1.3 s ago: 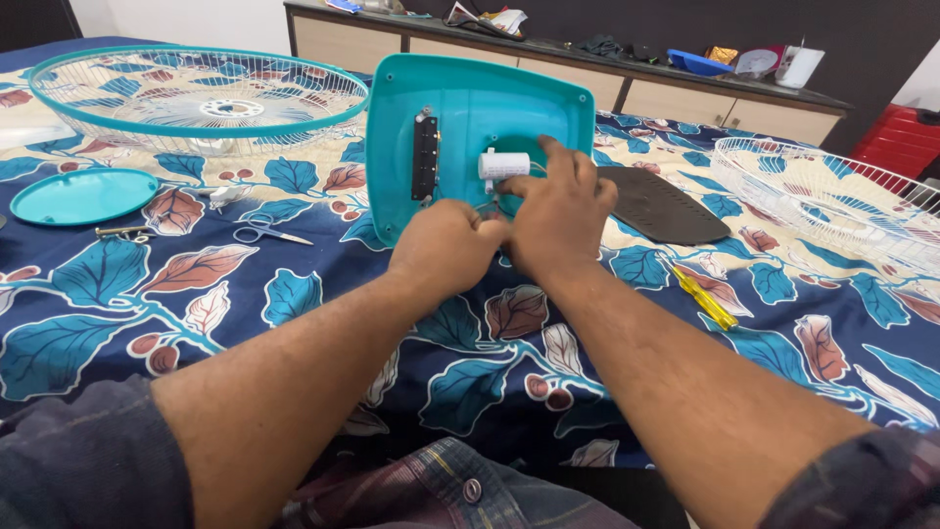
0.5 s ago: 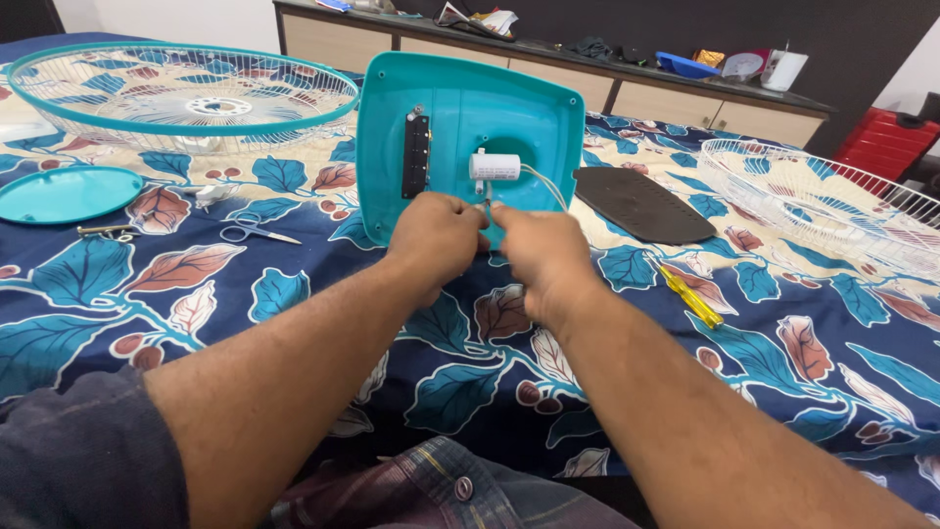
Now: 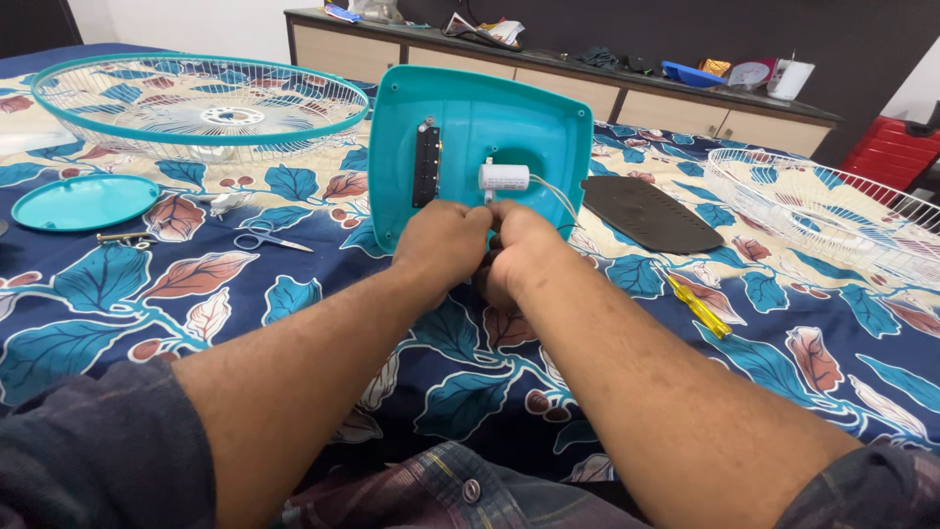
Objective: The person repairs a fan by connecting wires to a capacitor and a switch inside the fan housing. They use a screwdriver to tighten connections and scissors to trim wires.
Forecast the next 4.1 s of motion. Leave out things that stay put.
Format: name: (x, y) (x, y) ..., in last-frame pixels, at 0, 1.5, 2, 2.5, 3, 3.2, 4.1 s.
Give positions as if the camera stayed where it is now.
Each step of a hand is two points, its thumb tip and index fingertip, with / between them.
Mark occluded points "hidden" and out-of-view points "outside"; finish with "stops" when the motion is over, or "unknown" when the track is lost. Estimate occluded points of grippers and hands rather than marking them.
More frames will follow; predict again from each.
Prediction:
thin electrical wires: (491, 215) hidden (492, 216) (472, 228) stops
left hand: (479, 214)/(483, 238) (493, 214)/(498, 241) (483, 228)/(481, 250) (451, 275)/(446, 256) (461, 266)/(455, 250) (456, 261)/(446, 259) (455, 261)/(447, 258)
right hand: (486, 205)/(479, 221) (484, 185)/(470, 190) (495, 177)/(494, 198) (475, 234)/(474, 247) (466, 242)/(465, 247) (470, 239)/(467, 250) (466, 244)/(466, 257)

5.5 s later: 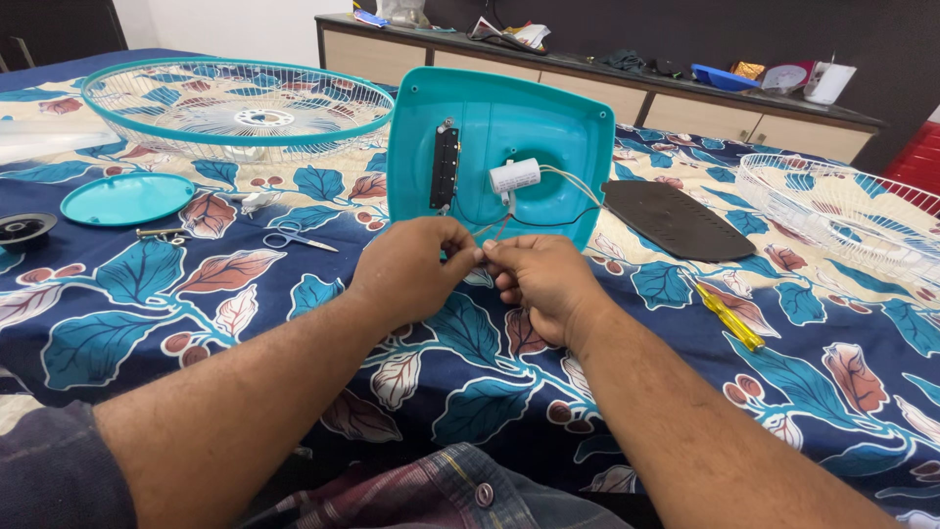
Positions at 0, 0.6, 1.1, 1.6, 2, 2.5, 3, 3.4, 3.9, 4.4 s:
small scissors: (297, 238) (297, 238) (297, 238) (297, 238) (297, 238) (297, 238) (297, 238) (297, 238) (289, 232) (308, 214)
left hand: (478, 256)/(465, 258) (465, 230)/(459, 261) (470, 246)/(463, 256) (477, 259)/(464, 251) (477, 253)/(468, 258) (467, 225)/(460, 264) (475, 249)/(468, 254) (449, 201)/(439, 235) (286, 236)/(305, 227) (318, 226)/(306, 218)
right hand: (487, 247)/(489, 263) (490, 244)/(492, 263) (489, 244)/(491, 263) (491, 241)/(493, 262) (491, 241)/(495, 261) (489, 243)/(491, 261) (491, 242)/(494, 262) (489, 243)/(486, 260) (490, 242)/(493, 256) (490, 242)/(482, 229)

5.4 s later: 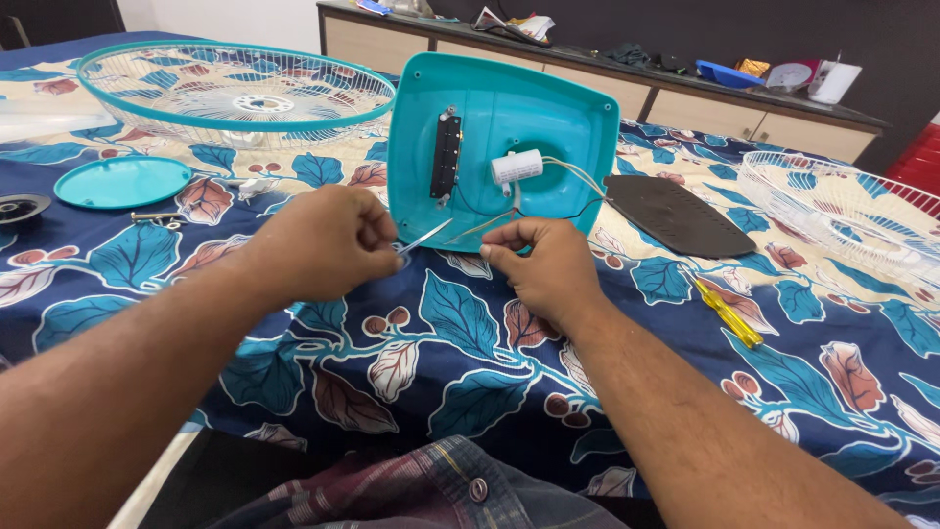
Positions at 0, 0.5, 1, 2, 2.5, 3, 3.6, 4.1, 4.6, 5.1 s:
small scissors: (410, 244) (442, 222) (464, 244) (480, 243) (479, 243) (473, 227) (314, 206) (292, 222) (283, 232) (285, 229)
left hand: (396, 267)/(382, 250) (444, 243)/(451, 231) (473, 278)/(460, 231) (485, 279)/(485, 243) (483, 278)/(482, 247) (472, 264)/(479, 243) (306, 224)/(313, 201) (282, 227)/(280, 222) (269, 236)/(267, 207) (478, 245)/(470, 237)
right hand: (486, 250)/(489, 243) (489, 239)/(490, 234) (491, 230)/(489, 225) (495, 229)/(489, 229) (496, 232)/(490, 229) (492, 234)/(488, 230) (487, 238)/(484, 234) (485, 246)/(481, 237) stops

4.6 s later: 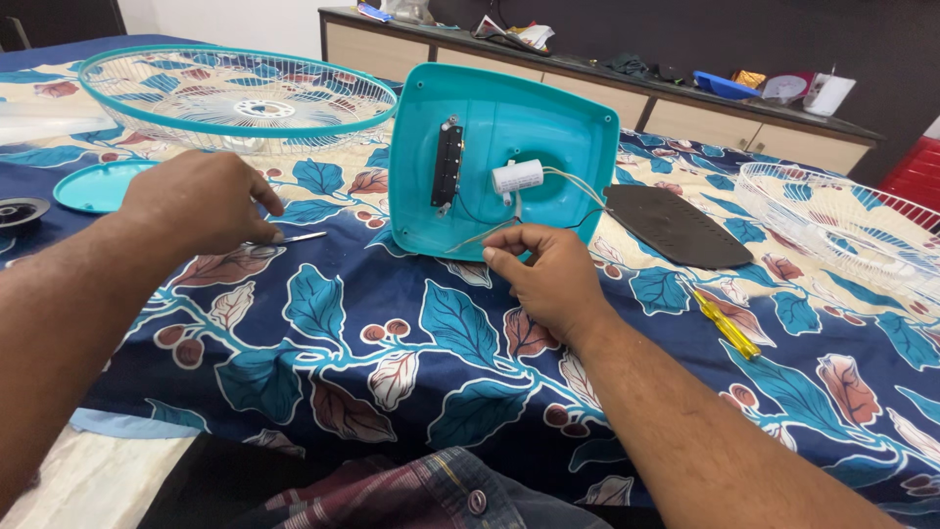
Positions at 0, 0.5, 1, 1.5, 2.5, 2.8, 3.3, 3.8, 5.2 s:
thin electrical wires: (488, 234) (496, 229) (495, 226) (498, 223) (492, 230) (490, 233) (491, 229) (485, 227) (475, 204)
left hand: (272, 241)/(271, 213) (481, 253)/(472, 244) (475, 239)/(468, 249) (479, 231)/(463, 247) (483, 241)/(475, 242) (480, 237)/(474, 251) (486, 238)/(472, 243) (475, 223)/(472, 236) (433, 203)/(403, 166)
right hand: (488, 254)/(485, 247) (487, 254)/(487, 247) (493, 253)/(488, 247) (494, 251)/(491, 247) (493, 248)/(488, 244) (493, 248)/(489, 242) (492, 244)/(489, 242) (493, 239)/(490, 229) (474, 200)/(478, 200)

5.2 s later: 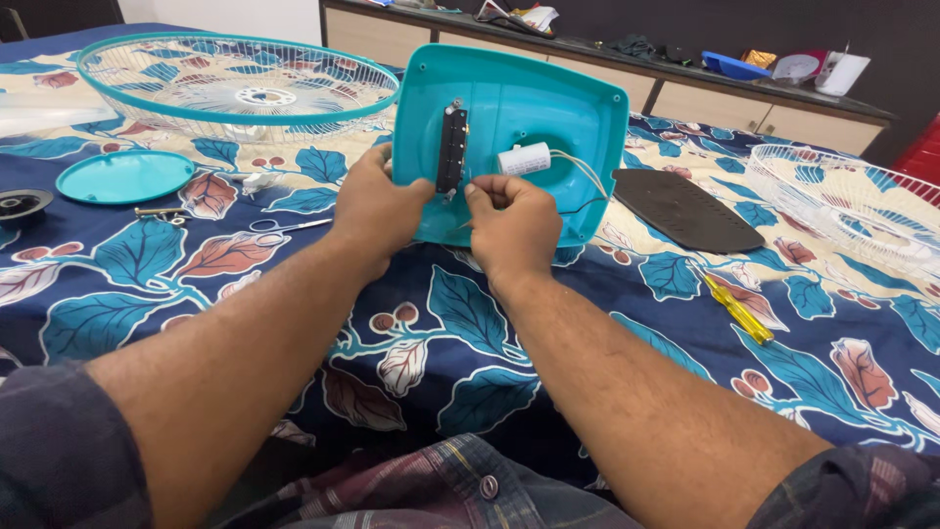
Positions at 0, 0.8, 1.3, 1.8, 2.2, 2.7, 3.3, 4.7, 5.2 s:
teal fan base housing: (508, 144) (521, 150) stops
thin electrical wires: (470, 191) (484, 183) (488, 180) (489, 178) (488, 176) (491, 174) (485, 173) (490, 182) (498, 177)
left hand: (427, 190)/(396, 153) (442, 199)/(409, 169) (447, 202)/(413, 169) (448, 204)/(417, 173) (448, 205)/(416, 174) (449, 204)/(417, 174) (447, 205)/(416, 176) (451, 204)/(417, 176) (458, 212)/(416, 177)
right hand: (469, 186)/(473, 186) (488, 181)/(489, 184) (491, 180)/(491, 187) (491, 180)/(495, 183) (494, 181)/(496, 176) (495, 182)/(497, 168) (489, 184)/(489, 167) (496, 187)/(495, 173) (501, 181)/(503, 171)

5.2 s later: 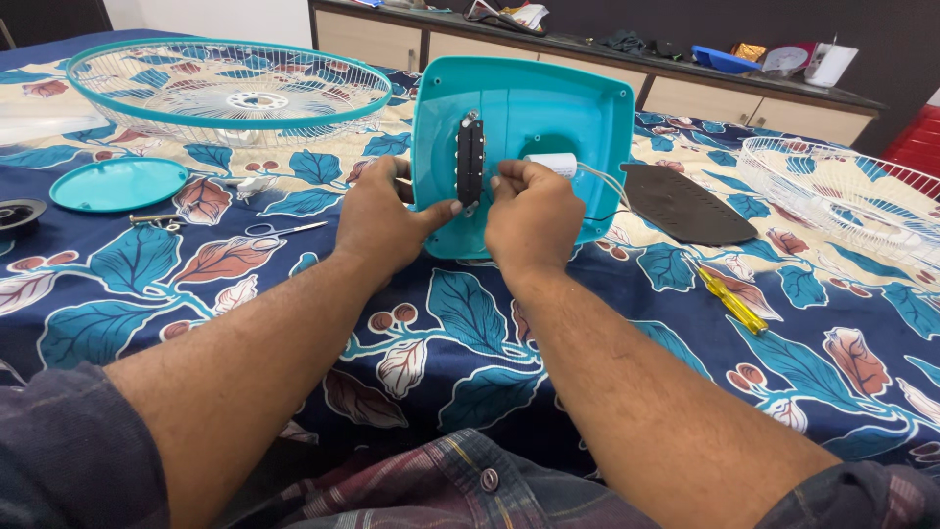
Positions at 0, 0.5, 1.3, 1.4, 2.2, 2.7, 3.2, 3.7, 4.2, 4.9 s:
thin electrical wires: (495, 176) (495, 180) (482, 204) (489, 207) (481, 206) (487, 204) (482, 198) (484, 194) (483, 180) (482, 187)
left hand: (456, 212)/(414, 177) (455, 212)/(415, 177) (465, 202)/(456, 183) (483, 218)/(477, 205) (473, 197)/(462, 209) (479, 211)/(475, 205) (476, 196)/(464, 206) (460, 167)/(430, 155) (419, 156)/(400, 142) (417, 157)/(398, 146)
right hand: (498, 180)/(500, 171) (499, 186)/(499, 177) (492, 212)/(520, 187) (493, 210)/(524, 191) (481, 213)/(489, 199) (487, 212)/(493, 201) (485, 206)/(486, 196) (489, 187)/(496, 180) (492, 175)/(494, 166) (490, 185)/(526, 132)

